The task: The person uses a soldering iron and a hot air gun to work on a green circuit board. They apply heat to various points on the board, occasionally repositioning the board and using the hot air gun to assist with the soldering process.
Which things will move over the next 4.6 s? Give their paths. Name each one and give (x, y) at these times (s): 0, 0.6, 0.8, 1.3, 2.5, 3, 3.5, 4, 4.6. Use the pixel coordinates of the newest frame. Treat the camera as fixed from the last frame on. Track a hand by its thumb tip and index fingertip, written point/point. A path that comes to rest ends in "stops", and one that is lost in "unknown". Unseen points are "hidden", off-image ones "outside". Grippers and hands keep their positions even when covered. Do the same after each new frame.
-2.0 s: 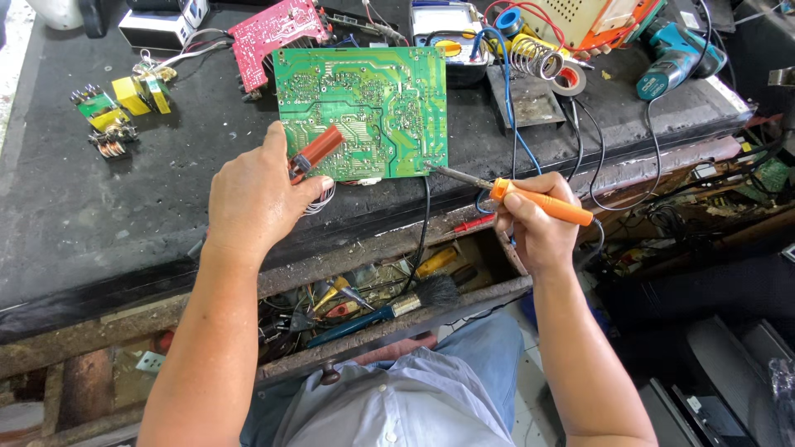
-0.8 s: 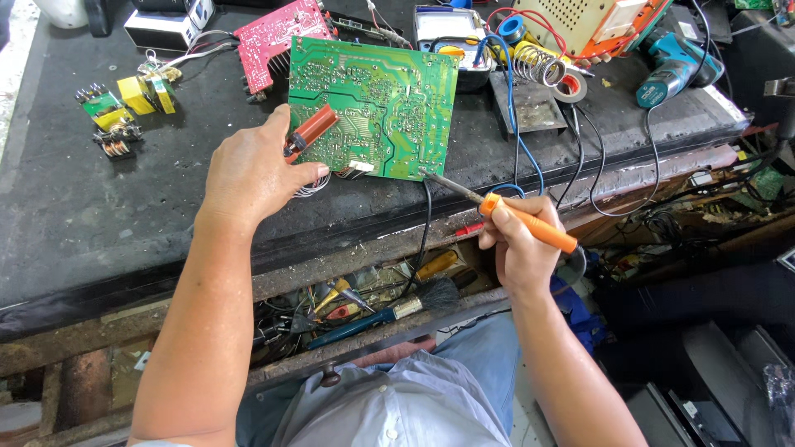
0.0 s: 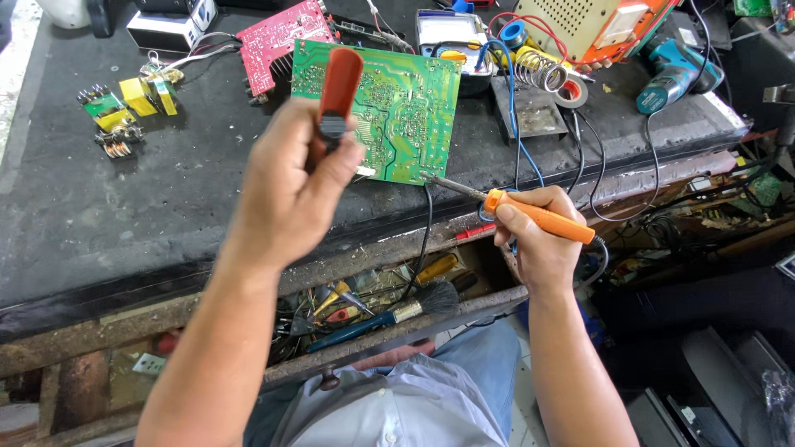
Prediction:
orange-handled soldering iron: (512, 207) (508, 211) (509, 211) (515, 217) (517, 232) (518, 232) (508, 234) (498, 242) (500, 237)
red and black desoldering pump: (333, 119) (368, 118) (369, 118) (408, 130) (370, 211) (373, 203) (388, 210) stops
left hand: (360, 145)/(351, 143) (401, 126)/(403, 118) (404, 123)/(401, 116) (439, 144)/(440, 133) (405, 222)/(387, 198) (391, 213)/(389, 177) (399, 226)/(398, 178) stops
right hand: (502, 208)/(514, 206) (496, 210)/(510, 198) (498, 209)/(510, 197) (500, 211)/(516, 202) (508, 234)/(522, 218) (504, 235)/(522, 221) (495, 236)/(512, 223) (485, 243)/(505, 227) (487, 239)/(505, 223)

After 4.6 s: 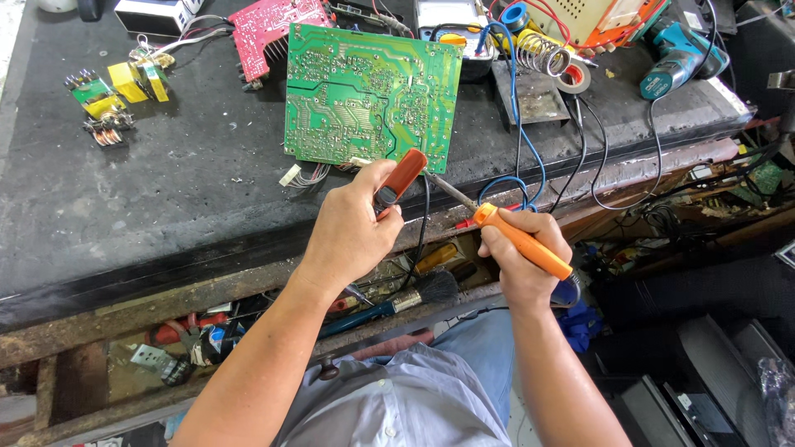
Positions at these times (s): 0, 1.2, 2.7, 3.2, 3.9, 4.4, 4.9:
orange-handled soldering iron: (501, 226) (502, 219) (508, 205) (519, 167) (513, 199) (519, 149) (516, 195)
red and black desoldering pump: (388, 194) (387, 193) (387, 193) (386, 193) (387, 195) (384, 192) (368, 193)
left hand: (396, 212)/(398, 167) (394, 210)/(398, 166) (396, 210)/(400, 166) (397, 212)/(400, 167) (398, 213)/(401, 165) (397, 211)/(400, 165) (395, 200)/(394, 191)
right hand: (488, 228)/(506, 211) (490, 224)/(505, 208) (500, 210)/(508, 198) (513, 170)/(516, 155) (501, 204)/(512, 183) (507, 163)/(506, 141) (503, 204)/(513, 178)

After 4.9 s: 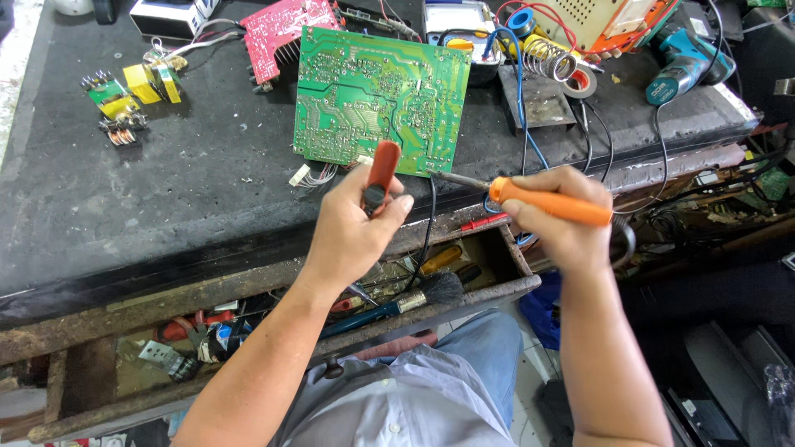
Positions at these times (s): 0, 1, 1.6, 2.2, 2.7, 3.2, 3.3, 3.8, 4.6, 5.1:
orange-handled soldering iron: (522, 197) (520, 203) (517, 206) (520, 211) (541, 227) (527, 227) (522, 226) (516, 223) (520, 223) (510, 232)
red and black desoldering pump: (375, 194) (357, 127) (358, 130) (401, 155) (369, 196) (363, 171) (358, 169) (317, 135) stops
left hand: (402, 201)/(401, 192) (391, 127)/(388, 113) (392, 130)/(386, 111) (428, 155)/(434, 139) (355, 200)/(397, 241) (396, 180)/(374, 165) (385, 189)/(346, 138) (344, 162)/(289, 118) (349, 161)/(304, 136) (354, 162)/(294, 110)
right hand: (508, 207)/(518, 180) (506, 215)/(518, 186) (502, 218)/(516, 192) (503, 219)/(518, 197) (537, 235)/(547, 217) (518, 228)/(530, 212) (515, 230)/(526, 215) (512, 221)/(520, 212) (518, 224)/(524, 215) (503, 234)/(516, 221)

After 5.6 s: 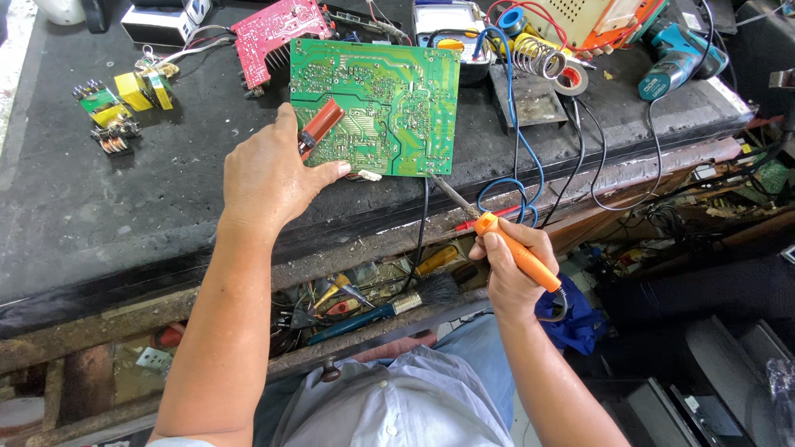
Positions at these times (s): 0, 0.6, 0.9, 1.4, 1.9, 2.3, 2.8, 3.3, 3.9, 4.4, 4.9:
orange-handled soldering iron: (498, 233) (497, 232) (494, 232) (511, 223) (510, 223) (507, 226) (504, 225) (505, 225) (517, 203) (511, 212) (504, 219)
red and black desoldering pump: (307, 139) (307, 141) (307, 139) (307, 142) (307, 139) (307, 140) (307, 140) (307, 140) (306, 139) (302, 140) (307, 115)
left hand: (343, 164)/(283, 113) (342, 161)/(284, 112) (342, 163)/(283, 114) (342, 167)/(281, 116) (341, 166)/(283, 116) (342, 165)/(282, 113) (343, 165)/(283, 114) (343, 166)/(282, 116) (342, 164)/(280, 114) (337, 161)/(277, 109) (334, 131)/(333, 117)
right hand: (489, 233)/(504, 221) (488, 233)/(502, 222) (484, 234)/(498, 223) (501, 223)/(517, 210) (502, 225)/(518, 212) (493, 227)/(513, 212) (487, 227)/(507, 211) (490, 228)/(510, 210) (498, 211)/(515, 192) (497, 216)/(512, 196) (493, 222)/(508, 204)

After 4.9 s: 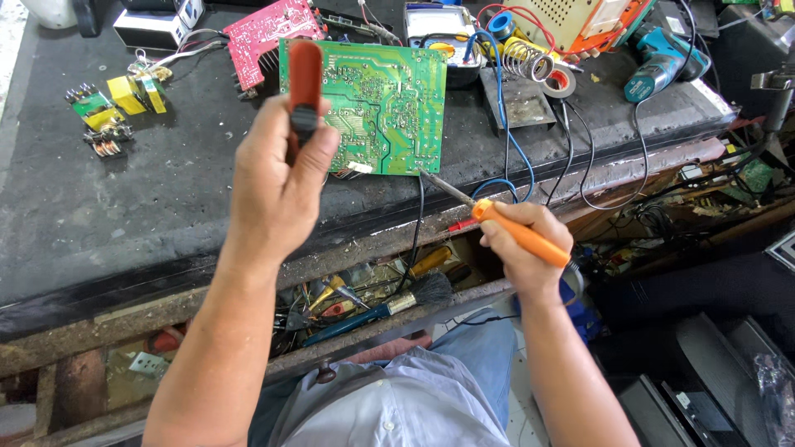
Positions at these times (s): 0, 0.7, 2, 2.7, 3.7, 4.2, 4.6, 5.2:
orange-handled soldering iron: (497, 219) (510, 186) (510, 188) (519, 195) (516, 218) (471, 223) (491, 213) (503, 219)
red and black desoldering pump: (304, 117) (379, 109) (381, 113) (434, 145) (353, 188) (333, 181) (314, 150) (290, 140)
left hand: (331, 132)/(329, 119) (411, 123)/(407, 101) (413, 124)/(407, 117) (455, 157)/(457, 149) (376, 192)/(377, 175) (316, 140)/(323, 138) (357, 167)/(335, 146) (326, 173)/(265, 129)
right hand: (486, 221)/(501, 203) (499, 190)/(506, 177) (499, 191)/(503, 182) (510, 196)/(518, 183) (503, 226)/(519, 205) (428, 263)/(462, 225) (476, 242)/(482, 211) (494, 224)/(508, 209)

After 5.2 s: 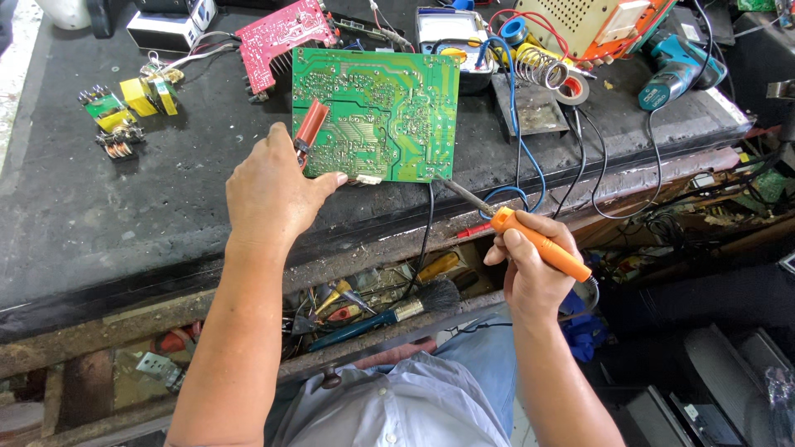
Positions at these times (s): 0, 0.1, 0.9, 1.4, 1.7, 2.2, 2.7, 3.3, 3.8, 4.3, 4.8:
orange-handled soldering iron: (514, 228) (515, 229) (512, 224) (512, 222) (512, 222) (513, 221) (513, 222) (516, 215) (525, 185) (526, 163) (528, 160)
red and black desoldering pump: (302, 145) (304, 146) (302, 143) (302, 144) (303, 143) (303, 144) (303, 143) (303, 145) (303, 143) (303, 144) (290, 134)
left hand: (337, 179)/(277, 133) (338, 177)/(279, 136) (335, 175)/(286, 138) (336, 175)/(287, 138) (336, 176)/(287, 138) (336, 175)/(287, 138) (335, 175)/(287, 138) (336, 176)/(289, 139) (337, 176)/(290, 143) (336, 176)/(290, 144) (328, 162)/(277, 130)
right hand: (506, 233)/(520, 218) (506, 232)/(520, 218) (502, 228)/(516, 212) (502, 229)/(515, 212) (505, 230)/(517, 214) (504, 230)/(516, 213) (503, 230)/(517, 213) (506, 223)/(517, 202) (520, 195)/(522, 174) (524, 175)/(523, 156) (525, 173)/(524, 152)

